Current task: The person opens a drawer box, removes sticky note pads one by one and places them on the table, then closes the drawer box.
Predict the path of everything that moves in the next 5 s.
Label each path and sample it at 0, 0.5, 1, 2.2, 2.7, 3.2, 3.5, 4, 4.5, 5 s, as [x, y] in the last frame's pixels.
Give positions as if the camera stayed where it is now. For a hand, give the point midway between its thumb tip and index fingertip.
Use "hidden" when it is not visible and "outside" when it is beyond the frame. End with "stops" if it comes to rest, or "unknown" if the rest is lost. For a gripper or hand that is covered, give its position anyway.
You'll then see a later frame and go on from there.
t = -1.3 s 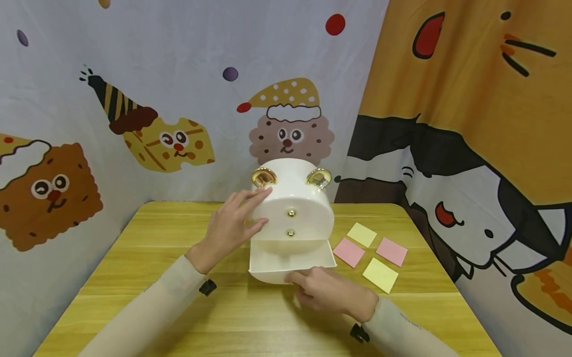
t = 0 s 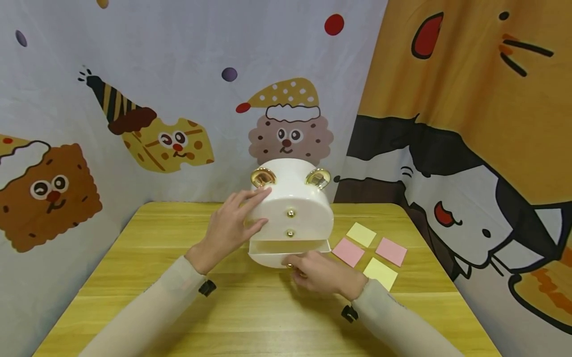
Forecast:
white drawer with gold knob: [286, 255] [286, 254] [286, 251] [285, 248] [284, 247] stops
right hand: [290, 272] [290, 271] [290, 268] [290, 261] [289, 259] stops

